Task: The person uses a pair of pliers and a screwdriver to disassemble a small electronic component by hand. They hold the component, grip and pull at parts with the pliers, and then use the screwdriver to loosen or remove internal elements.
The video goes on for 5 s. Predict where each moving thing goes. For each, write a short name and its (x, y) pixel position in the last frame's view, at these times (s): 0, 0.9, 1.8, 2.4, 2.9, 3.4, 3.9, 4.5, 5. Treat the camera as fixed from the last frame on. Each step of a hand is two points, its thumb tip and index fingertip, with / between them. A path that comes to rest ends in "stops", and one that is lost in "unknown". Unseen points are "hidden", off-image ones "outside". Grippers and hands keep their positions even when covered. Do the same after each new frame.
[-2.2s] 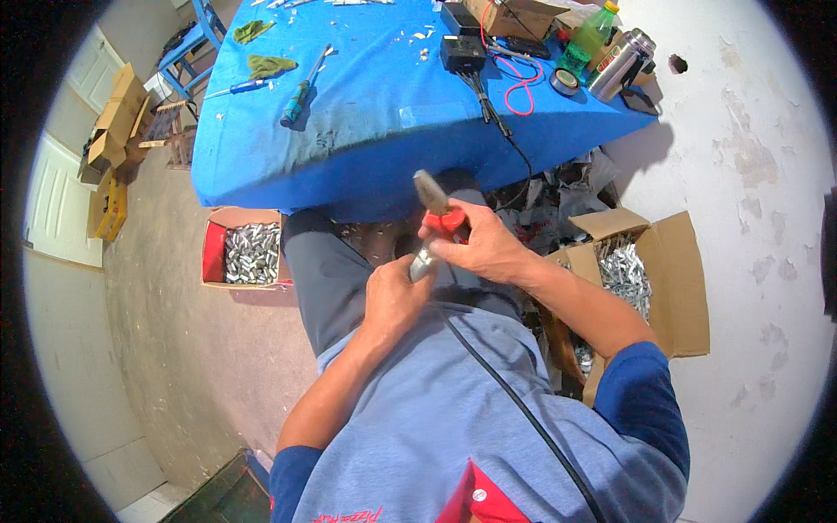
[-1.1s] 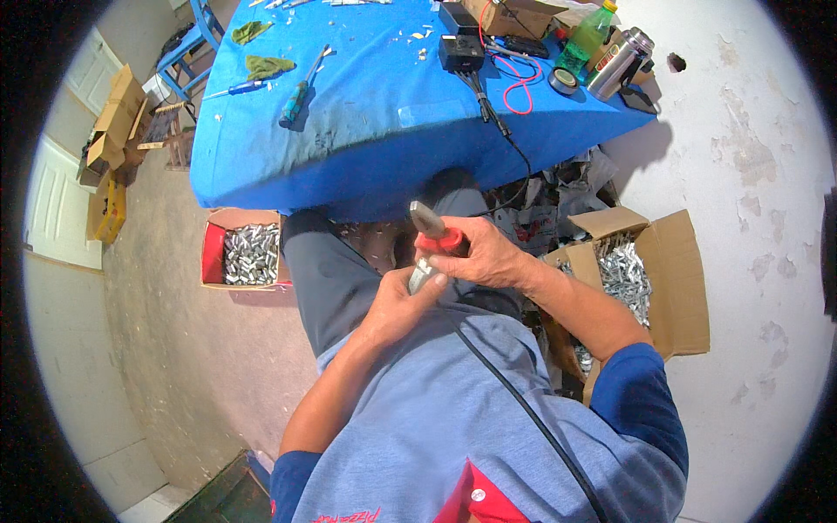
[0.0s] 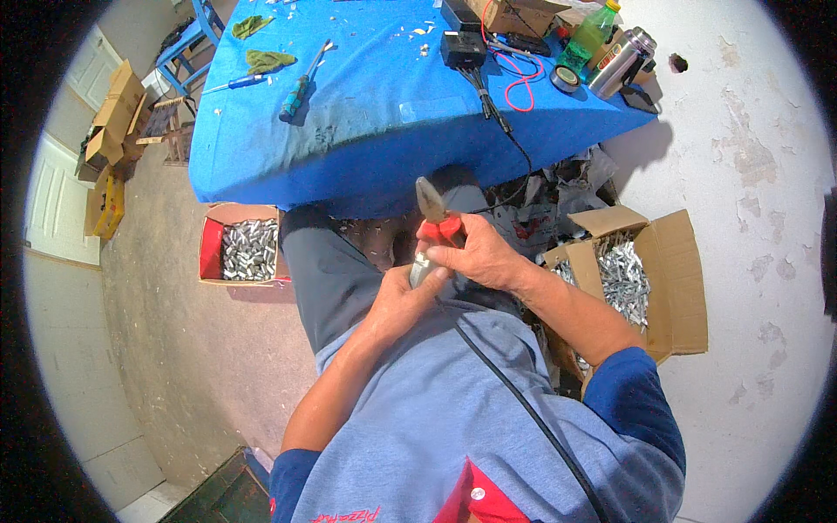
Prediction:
red-handled pliers: (441, 228) (502, 222) (450, 283) (453, 285) (455, 288) (457, 284) (458, 237) (436, 242) (431, 244)
small silver cylindrical component: (420, 269) (402, 272) (391, 271) (394, 273) (395, 273) (398, 271) (408, 272) (413, 283) (414, 284)
left hand: (444, 272)/(441, 292) (428, 271)/(417, 291) (408, 275)/(413, 272) (410, 276)/(416, 272) (409, 277)/(414, 276) (416, 274)/(420, 270) (434, 271)/(424, 287) (440, 288)/(424, 305) (441, 289)/(423, 309)
right hand: (428, 250)/(424, 239) (508, 232)/(476, 208) (479, 317)/(458, 315) (482, 313)/(457, 315) (487, 314)/(460, 320) (486, 309)/(458, 313) (452, 276)/(439, 255) (426, 271)/(418, 253) (418, 272)/(411, 256)

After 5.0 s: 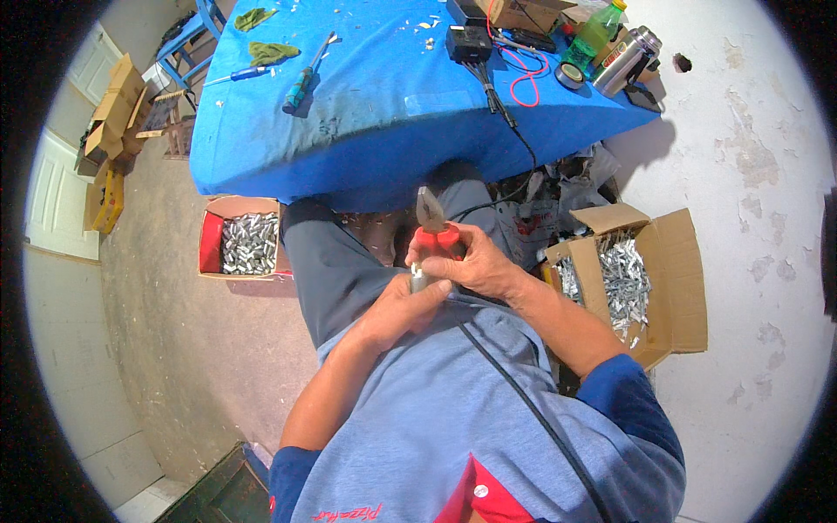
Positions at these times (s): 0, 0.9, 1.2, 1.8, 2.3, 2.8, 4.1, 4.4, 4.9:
red-handled pliers: (437, 238) (449, 233) (449, 233) (453, 236) (435, 204) (364, 114) (343, 122) (336, 125) (342, 121)
small silver cylindrical component: (418, 278) (422, 283) (420, 283) (421, 283) (407, 253) (345, 166) (347, 156) stops
left hand: (446, 284)/(427, 304) (407, 252)/(428, 300) (407, 252)/(426, 296) (410, 253)/(425, 298) (394, 230)/(410, 270) (330, 149)/(355, 161) (336, 138)/(348, 169) stops
right hand: (424, 266)/(416, 249) (432, 260)/(422, 246) (432, 261)/(423, 248) (434, 262)/(427, 249) (419, 230)/(411, 216) (350, 140)/(346, 133) (347, 132)/(344, 123) stops

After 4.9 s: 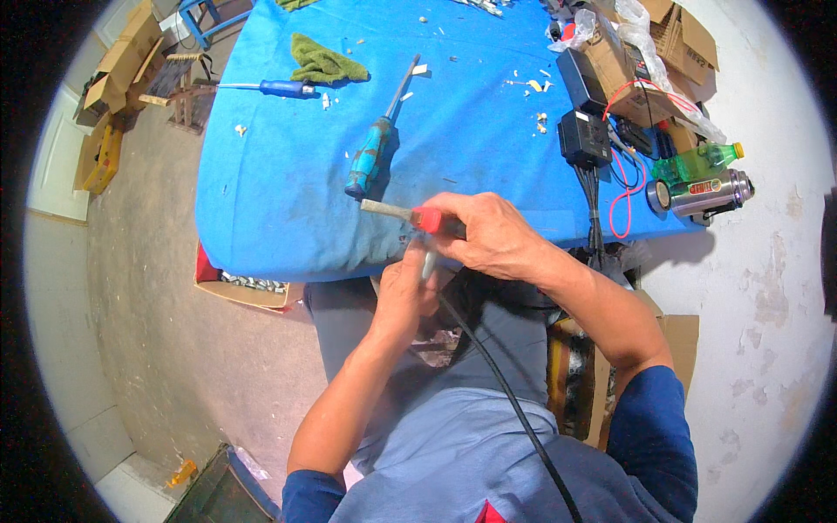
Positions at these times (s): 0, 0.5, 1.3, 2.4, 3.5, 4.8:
red-handled pliers: (428, 220) (420, 229) (425, 222) (420, 222) (495, 294) (503, 252)
right hand: (433, 239)/(425, 219) (437, 238)/(425, 221) (440, 237)/(431, 218) (435, 234)/(429, 215) (511, 308)/(482, 311) (518, 269)/(494, 276)

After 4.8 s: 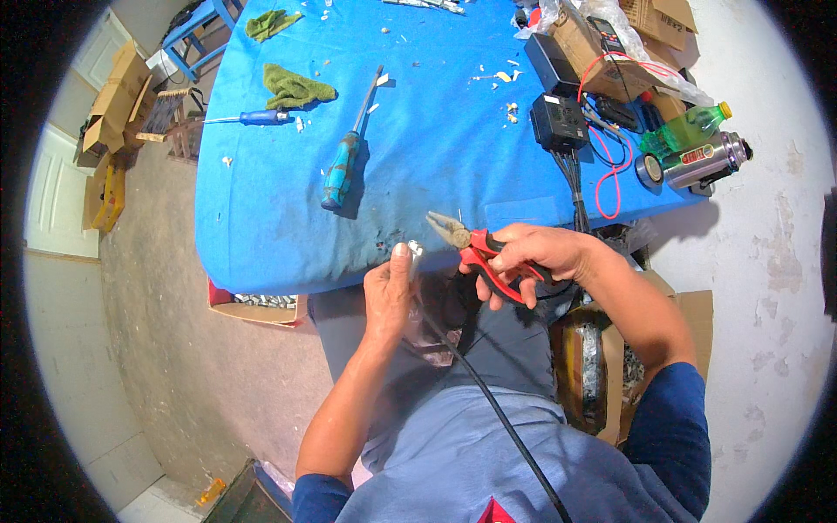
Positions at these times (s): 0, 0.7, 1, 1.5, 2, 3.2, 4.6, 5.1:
left hand: (401, 245)/(414, 282) (402, 243)/(417, 282) (403, 244)/(419, 281) (404, 242)/(422, 281) (396, 243)/(420, 281) (402, 242)/(420, 280) (429, 257)/(425, 278) (429, 258)/(419, 274)
right hand: (495, 263)/(475, 273) (506, 269)/(491, 226) (499, 257)/(488, 216) (498, 250)/(487, 210) (499, 250)/(488, 213) (491, 246)/(478, 205) (486, 248)/(481, 214) (491, 242)/(492, 230)

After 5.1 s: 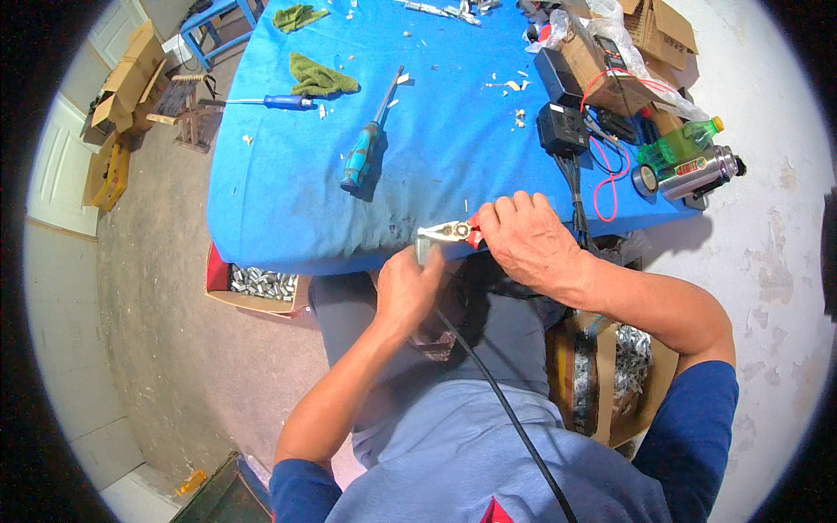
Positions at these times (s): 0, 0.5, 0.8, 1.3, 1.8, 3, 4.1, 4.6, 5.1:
red-handled pliers: (476, 233) (485, 276) (517, 299) (525, 318) (502, 342) (512, 388) (515, 404) (527, 395) (520, 404)
small silver cylindrical component: (422, 250) (428, 277) (451, 296) (485, 350) (484, 382) (475, 401) (477, 413) (481, 419) (476, 413)
left hand: (436, 246)/(425, 263) (443, 280)/(426, 287) (470, 297)/(458, 310) (490, 362)/(489, 364) (504, 381)/(492, 389) (499, 403)/(481, 416) (502, 422)/(505, 415) (510, 421)/(495, 431) (503, 421)/(507, 414)
right hand: (496, 232)/(498, 221) (509, 284)/(506, 273) (514, 333)/(499, 322) (511, 354)/(495, 328) (493, 369)/(492, 347) (530, 407)/(522, 388) (522, 418)/(512, 391) (531, 416)/(513, 390) (535, 420)/(523, 397)

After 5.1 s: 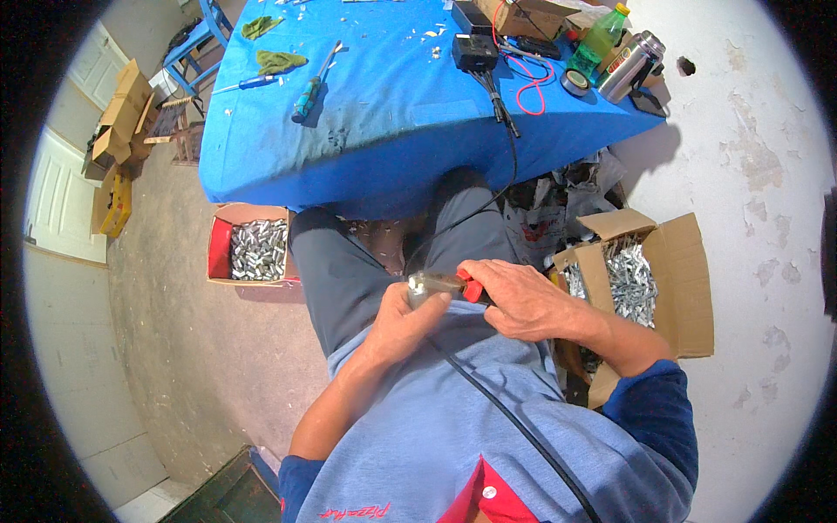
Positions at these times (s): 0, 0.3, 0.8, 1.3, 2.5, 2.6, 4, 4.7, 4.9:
red-handled pliers: (469, 285) (471, 283) (474, 286) (476, 294) (453, 272) (454, 271) (465, 286) (460, 291) (462, 292)
small silver cylindrical component: (417, 292) (419, 293) (421, 301) (422, 304) (437, 317) (436, 317) (402, 290) stops
left hand: (447, 297)/(455, 296) (449, 298)/(460, 293) (455, 306)/(458, 311) (456, 310)/(460, 313) (477, 332)/(454, 342) (476, 333)/(455, 340) (425, 282)/(428, 300) (425, 293)/(441, 286) (426, 294)/(439, 285)
right hand: (492, 305)/(471, 276) (492, 295)/(471, 271) (495, 294)/(471, 269) (495, 306)/(472, 284) (446, 310)/(429, 288) (445, 311)/(430, 290) (491, 313)/(472, 261) (491, 318)/(469, 266) (492, 321)/(473, 268)

